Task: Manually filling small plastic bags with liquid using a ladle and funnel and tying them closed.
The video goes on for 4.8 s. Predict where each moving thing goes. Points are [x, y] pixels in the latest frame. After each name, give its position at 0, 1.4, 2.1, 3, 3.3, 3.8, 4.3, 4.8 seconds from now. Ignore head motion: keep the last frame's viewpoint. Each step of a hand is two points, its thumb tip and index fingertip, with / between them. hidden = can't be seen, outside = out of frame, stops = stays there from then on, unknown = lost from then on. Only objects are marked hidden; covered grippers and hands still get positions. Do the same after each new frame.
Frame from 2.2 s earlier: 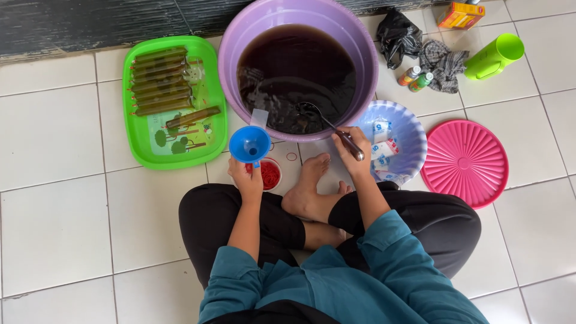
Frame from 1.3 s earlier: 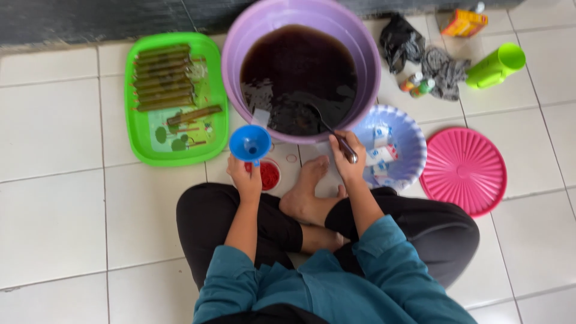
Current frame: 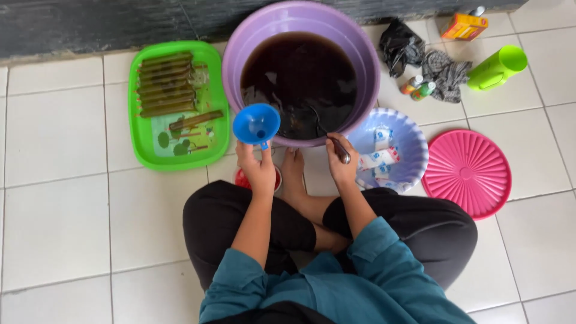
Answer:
blue plastic funnel: [256, 124] [261, 129] [260, 125] [270, 89] [287, 84] [288, 80] [279, 73] [271, 57]
metal ladle with brown handle: [322, 130] [319, 124] [319, 124] [355, 82] [367, 63] [344, 83] [326, 94] [357, 75]
narrow clear plastic bag: hidden hidden hidden hidden hidden hidden [279, 113] [274, 100]
left hand: [264, 138]/[257, 127] [263, 146]/[260, 137] [260, 143]/[257, 134] [268, 109]/[265, 107] [280, 103]/[277, 100] [286, 92]/[280, 91] [282, 87]/[277, 87] [271, 77]/[271, 75]
right hand: [329, 138]/[329, 132] [330, 131]/[326, 127] [329, 126]/[326, 124] [385, 82]/[375, 81] [410, 61]/[396, 60] [370, 103]/[362, 95] [350, 149]/[343, 127] [375, 104]/[371, 96]

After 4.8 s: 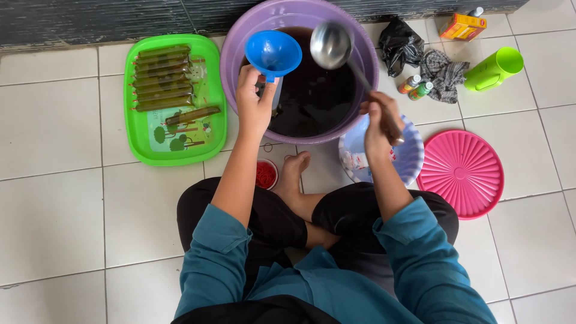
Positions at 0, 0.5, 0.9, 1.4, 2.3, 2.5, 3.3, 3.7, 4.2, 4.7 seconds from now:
blue plastic funnel: [274, 53] [262, 42] [250, 72] [250, 83] [281, 76] [275, 74] [253, 75] [255, 106] [261, 106] [274, 90]
metal ladle with brown handle: [358, 74] [324, 106] [343, 102] [375, 63] [345, 96] [332, 103] [339, 107] [320, 122] [335, 111] [363, 82]
narrow clear plastic bag: [275, 96] [272, 90] [264, 112] [266, 128] [280, 117] [278, 115] [266, 118] [267, 142] [271, 138] [273, 128]
left hand: [273, 74]/[273, 71] [268, 72]/[266, 67] [256, 93]/[251, 80] [260, 109]/[260, 105] [285, 90]/[283, 82] [282, 89]/[279, 83] [259, 97]/[255, 86] [262, 124]/[258, 113] [267, 123]/[265, 117] [276, 110]/[273, 109]
right hand: [375, 103]/[371, 95] [334, 116]/[332, 114] [366, 104]/[358, 104] [431, 58]/[410, 62] [377, 143]/[373, 126] [355, 160]/[353, 138] [347, 114]/[344, 111] [325, 129]/[325, 124] [346, 120]/[345, 114] [395, 86]/[391, 81]

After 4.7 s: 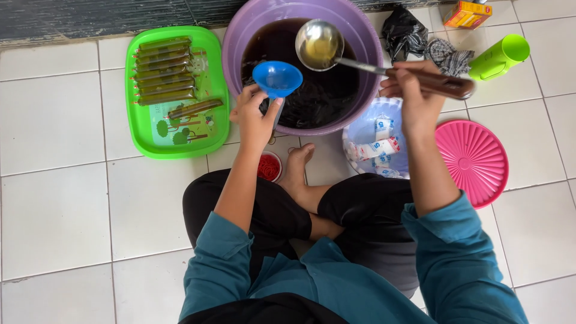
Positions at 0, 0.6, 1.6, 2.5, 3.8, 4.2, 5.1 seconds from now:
blue plastic funnel: [277, 78] [277, 83] [266, 73] [262, 68] [257, 78] [256, 86] [259, 72]
metal ladle with brown handle: [369, 67] [331, 92] [347, 79] [336, 95] [324, 82] [323, 134] [301, 161]
narrow clear plastic bag: [276, 117] [272, 124] [266, 120] [263, 114] [259, 120] [256, 124] [259, 117]
left hand: [280, 99]/[276, 98] [277, 95]/[273, 94] [267, 93]/[266, 91] [264, 88]/[262, 86] [260, 97]/[259, 92] [258, 105]/[255, 101] [261, 96]/[261, 96]
right hand: [401, 71]/[397, 66] [351, 119]/[351, 107] [359, 98]/[358, 90] [349, 102]/[346, 98] [362, 96]/[354, 88] [322, 154]/[327, 147] [270, 90]/[267, 83]

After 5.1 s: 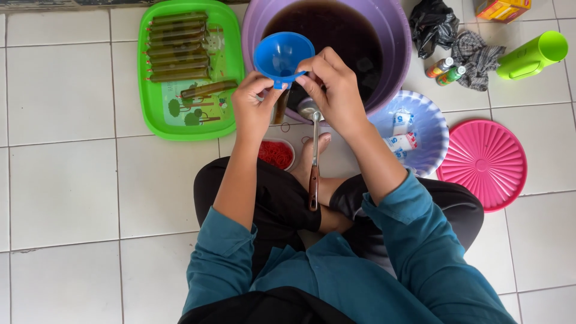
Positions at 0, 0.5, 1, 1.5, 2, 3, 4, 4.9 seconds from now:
blue plastic funnel: [284, 57] [340, 39] [397, 114] [406, 114] stops
narrow clear plastic bag: [281, 105] [295, 84] [326, 84] [353, 100] [386, 110] [376, 97] [318, 99] [233, 121]
left hand: [286, 84]/[285, 83] [296, 65]/[298, 62] [331, 63]/[333, 63] [368, 72]/[369, 73] [367, 85]/[386, 66] [357, 54]/[386, 63] [324, 86]/[325, 85] [240, 118]/[236, 119]
right hand: [299, 78]/[296, 71] [365, 35]/[368, 37] [399, 126]/[403, 125] [378, 84]/[386, 66] [406, 87]/[407, 92] [382, 53]/[379, 53] [330, 77]/[331, 83] [287, 126]/[284, 122]

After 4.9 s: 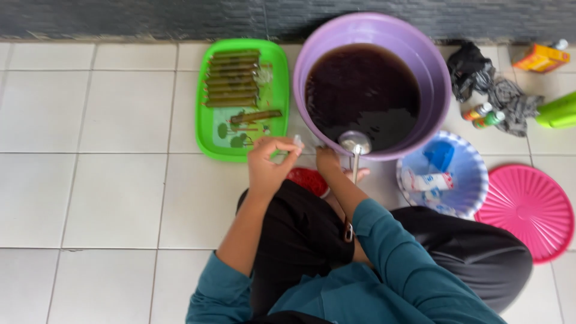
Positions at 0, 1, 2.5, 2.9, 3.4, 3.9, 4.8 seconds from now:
narrow clear plastic bag: [293, 150] [339, 173] [416, 161] [408, 135] [437, 179] [428, 180] [448, 174]
red rubber band: hidden [379, 145] [433, 135] [457, 125] [465, 127] [441, 133] [456, 128]
left hand: [300, 149]/[298, 149] [348, 156]/[347, 151] [433, 144]/[427, 139] [439, 115]/[433, 114] [474, 129]/[470, 125] [459, 121]/[451, 122] [458, 121]/[451, 122]
right hand: [323, 156]/[320, 153] [380, 148]/[382, 142] [441, 134]/[446, 129] [514, 150]/[508, 144] [458, 148]/[440, 150] [472, 139]/[465, 147] [457, 152]/[453, 161]

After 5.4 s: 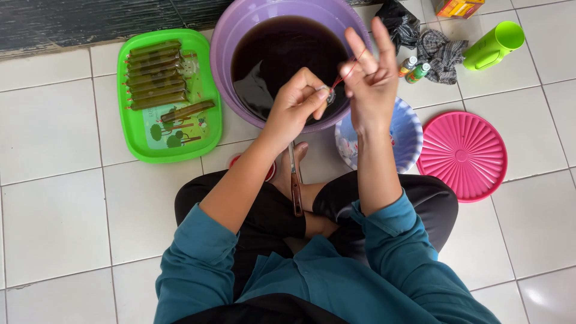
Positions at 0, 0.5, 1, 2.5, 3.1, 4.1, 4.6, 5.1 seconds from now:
narrow clear plastic bag: [324, 99] [300, 127] [300, 132] [297, 131] [288, 126] [285, 123] [286, 140] [285, 129]
red rubber band: [341, 79] [324, 93] hidden [286, 105] [285, 97] [296, 101] [297, 106] hidden
left hand: [326, 91]/[318, 97] [319, 93]/[316, 100] [302, 98]/[303, 106] [274, 99]/[270, 112] [271, 91]/[279, 65] [297, 99]/[302, 94] [305, 110]/[299, 112] [303, 108]/[296, 112]
right hand: [342, 70]/[376, 27] [310, 103]/[338, 56] [292, 112]/[307, 58] [302, 112]/[297, 115] [297, 102]/[301, 101] [296, 101]/[309, 108] [297, 109]/[312, 95] [293, 101]/[291, 99]

